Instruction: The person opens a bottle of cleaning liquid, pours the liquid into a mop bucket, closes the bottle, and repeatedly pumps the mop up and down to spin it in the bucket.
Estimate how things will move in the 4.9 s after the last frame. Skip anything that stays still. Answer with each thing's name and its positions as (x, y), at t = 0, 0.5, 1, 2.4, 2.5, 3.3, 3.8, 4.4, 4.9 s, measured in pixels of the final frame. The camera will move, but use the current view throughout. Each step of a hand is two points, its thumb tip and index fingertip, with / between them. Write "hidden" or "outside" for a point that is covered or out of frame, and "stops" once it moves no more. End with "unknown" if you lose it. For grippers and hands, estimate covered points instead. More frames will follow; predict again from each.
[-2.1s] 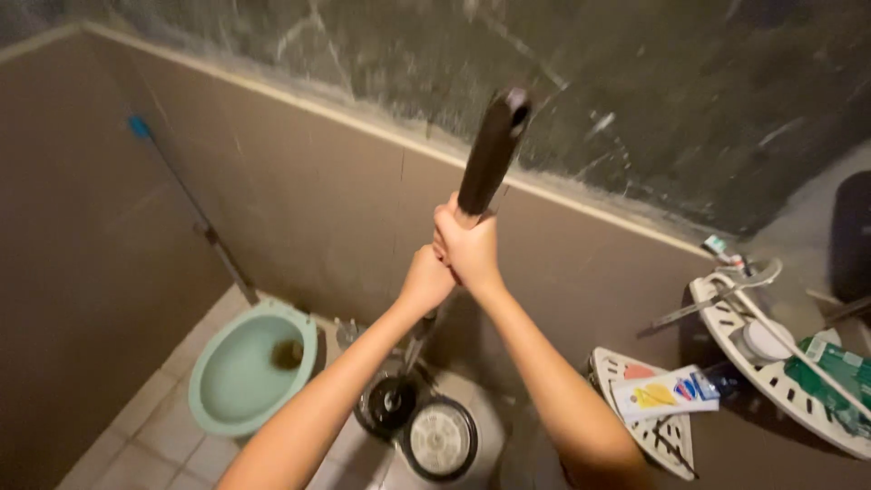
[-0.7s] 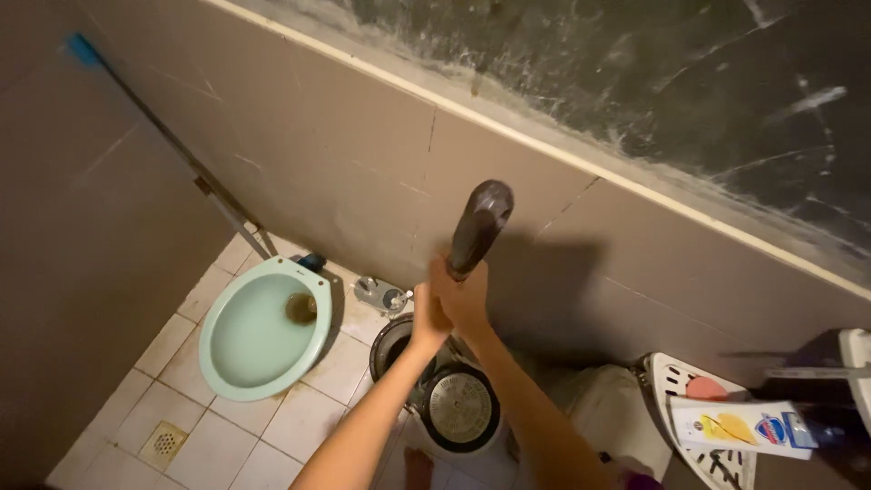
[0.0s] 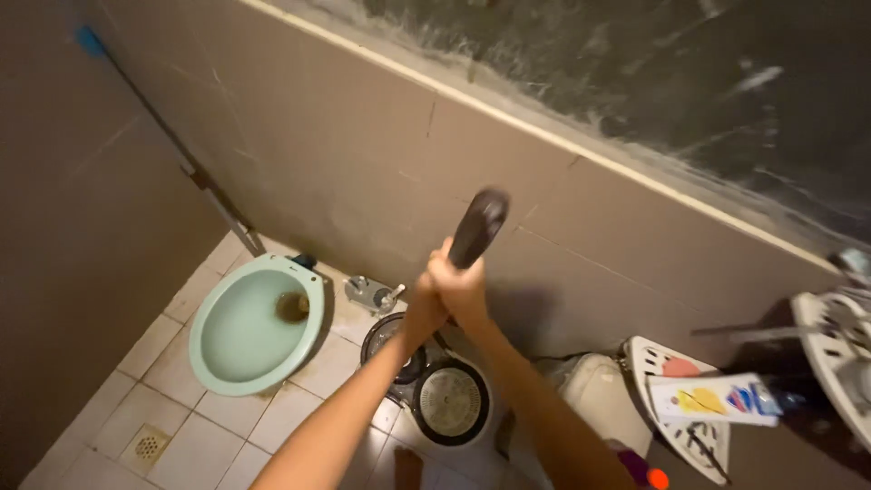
spin mop with metal pole and black grip: (446, 279) (521, 236) (510, 249) (436, 277) (461, 269) (565, 299) (595, 359) (642, 402) (556, 387)
left hand: (457, 280)/(454, 269) (527, 234)/(515, 241) (514, 252)/(509, 252) (454, 277)/(453, 281) (492, 242)/(479, 250) (525, 317)/(517, 265) (573, 383)/(568, 345) (617, 415)/(617, 378) (542, 400)/(539, 376)
right hand: (433, 260)/(442, 265) (519, 177)/(538, 208) (496, 206)/(512, 227) (445, 296)/(450, 265) (430, 325)/(442, 284) (557, 251)/(555, 280) (609, 322)/(608, 345) (665, 358)/(663, 385) (550, 371)/(551, 381)

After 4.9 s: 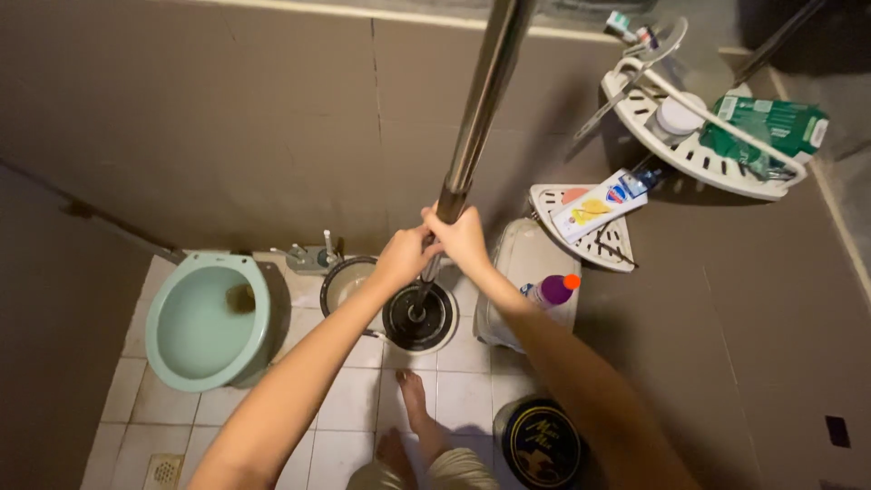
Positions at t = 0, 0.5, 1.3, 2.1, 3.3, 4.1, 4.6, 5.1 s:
spin mop with metal pole and black grip: (444, 229) (440, 215) (436, 199) (475, 173) (452, 224) (456, 189) (454, 170) (489, 106)
left hand: (442, 248)/(435, 231) (453, 233)/(444, 215) (451, 204)/(452, 203) (488, 178)/(482, 177) (453, 228)/(458, 223) (464, 200)/(461, 198) (464, 185)/(459, 164) (504, 118)/(496, 126)
right hand: (425, 211)/(431, 221) (421, 189)/(441, 180) (417, 163)/(426, 168) (456, 123)/(471, 139) (434, 205)/(443, 210) (431, 166)/(435, 175) (427, 140)/(436, 155) (459, 34)/(484, 58)

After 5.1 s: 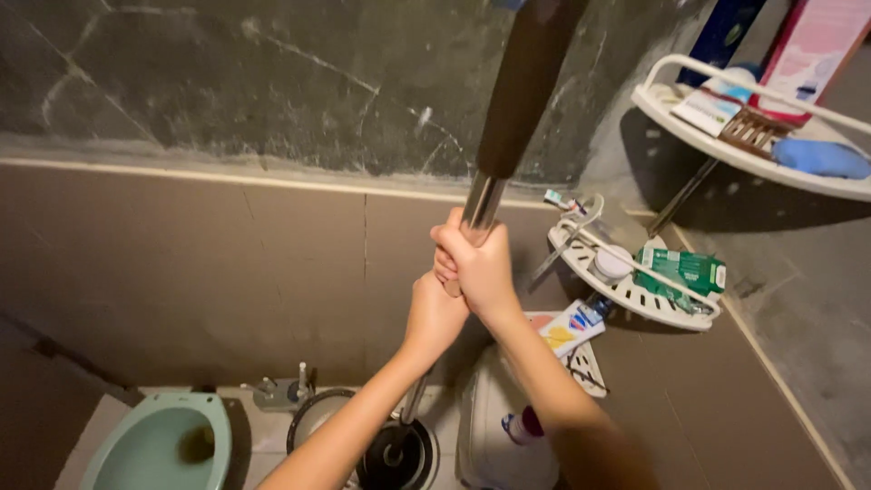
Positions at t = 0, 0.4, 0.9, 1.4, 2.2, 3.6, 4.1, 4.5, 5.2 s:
spin mop with metal pole and black grip: (460, 272) (437, 326) (439, 315) (436, 311) (458, 308) (454, 298) (420, 366) (449, 310) (422, 374)
left hand: (473, 277)/(467, 281) (444, 352)/(437, 343) (411, 362)/(398, 324) (410, 330)/(399, 296) (375, 355)/(364, 326) (360, 359)/(349, 333) (358, 374)/(347, 348) (350, 375)/(339, 349) (369, 393)/(366, 357)
right hand: (435, 231)/(454, 247) (418, 309)/(431, 322) (435, 261)/(436, 275) (426, 267)/(438, 285) (469, 232)/(464, 253) (467, 212)/(464, 233) (406, 345)/(413, 351) (457, 233)/(469, 253) (415, 340)/(420, 352)

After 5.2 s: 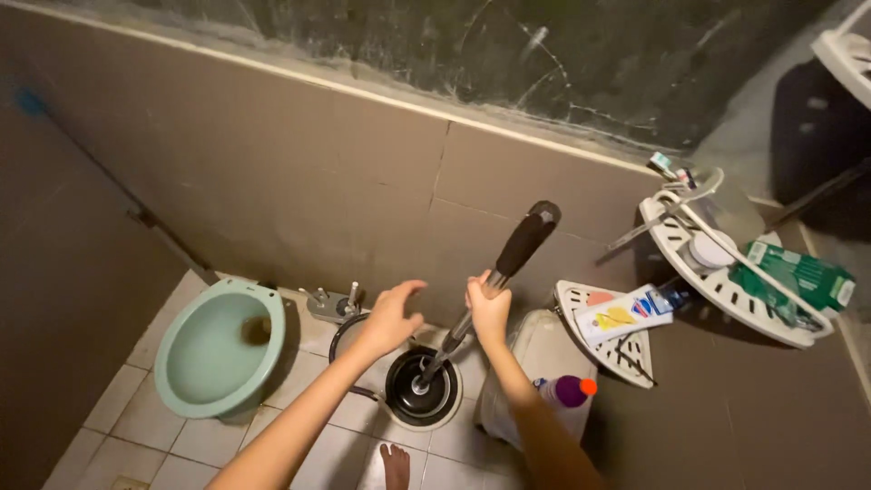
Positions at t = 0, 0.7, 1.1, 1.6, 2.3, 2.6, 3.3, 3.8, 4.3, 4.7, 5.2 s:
spin mop with metal pole and black grip: (472, 313) (530, 219) (527, 211) (469, 278) (506, 238) (532, 232) (496, 268) (513, 234) (559, 187) (539, 203) (527, 238)
left hand: (418, 318)/(422, 284) (511, 290)/(500, 261) (506, 291)/(496, 261) (460, 326)/(451, 304) (531, 223)/(518, 215) (558, 236)/(550, 210) (521, 271)/(507, 258) (544, 227)/(532, 203) (615, 176)/(581, 159) (589, 200)/(577, 163) (565, 238)/(545, 217)
right hand: (472, 278)/(475, 291) (565, 73)/(581, 104) (551, 84)/(567, 112) (457, 235)/(467, 251) (476, 265)/(481, 250) (512, 227)/(512, 229) (477, 261)/(483, 259) (492, 231)/(499, 218) (537, 164)/(544, 158) (514, 187)/(521, 187) (507, 230)/(511, 225)

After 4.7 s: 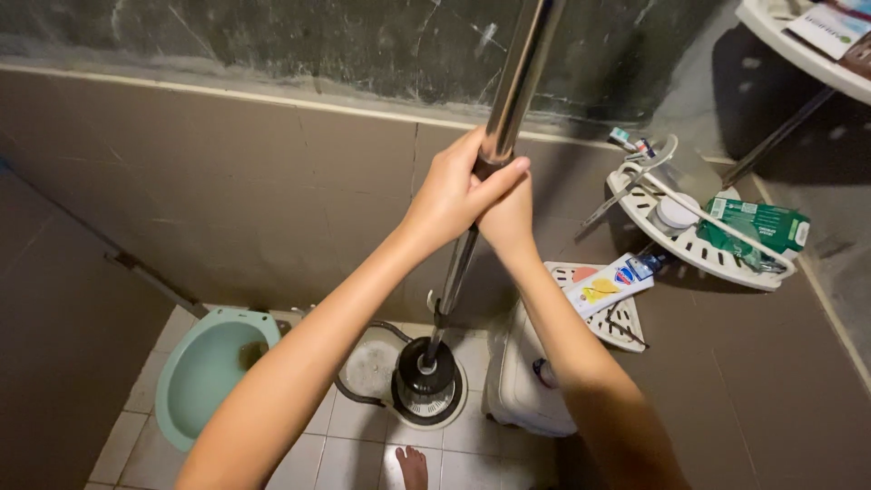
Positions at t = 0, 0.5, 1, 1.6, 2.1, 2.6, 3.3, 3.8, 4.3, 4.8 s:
spin mop with metal pole and black grip: (487, 177) (486, 214) (469, 246) (490, 211) (458, 287) (450, 300) (485, 242) (486, 232) (464, 276) (451, 309)
left hand: (525, 164)/(512, 134) (517, 207)/(498, 191) (492, 238)/(477, 229) (523, 205)/(508, 185) (480, 281)/(468, 269) (462, 296)/(451, 290) (509, 239)/(486, 231) (512, 228)/(486, 221) (477, 266)/(464, 250) (448, 327)/(445, 312)
right hand: (465, 167)/(472, 167) (470, 211)/(473, 207) (450, 243)/(456, 241) (468, 209)/(476, 207) (442, 292)/(446, 292) (436, 309)/(437, 301) (463, 241)/(469, 232) (463, 233)/(471, 225) (450, 276)/(455, 271) (435, 328)/(440, 320)

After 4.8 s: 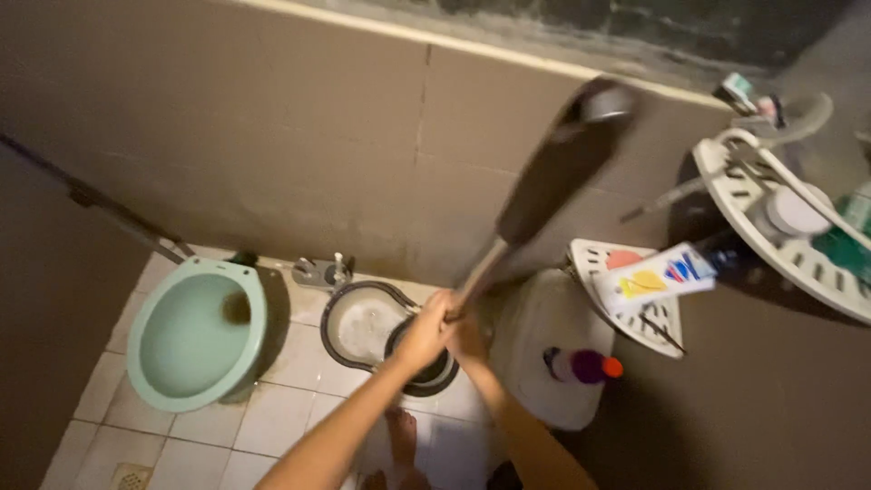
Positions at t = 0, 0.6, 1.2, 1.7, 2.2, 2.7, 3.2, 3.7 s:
spin mop with metal pole and black grip: (460, 302) (508, 264) (521, 260) (463, 298) (474, 290) (520, 280) (554, 270) (468, 325)
left hand: (456, 332)/(454, 314) (560, 283)/(516, 263) (565, 284)/(524, 259) (475, 314)/(462, 288) (488, 314)/(481, 295) (560, 317)/(525, 274) (605, 310)/(560, 252) (482, 339)/(463, 317)
right hand: (439, 318)/(446, 310) (473, 253)/(485, 246) (483, 253)/(493, 241) (445, 314)/(450, 306) (448, 297)/(456, 294) (479, 271)/(496, 269) (505, 257)/(520, 245) (452, 324)/(458, 320)

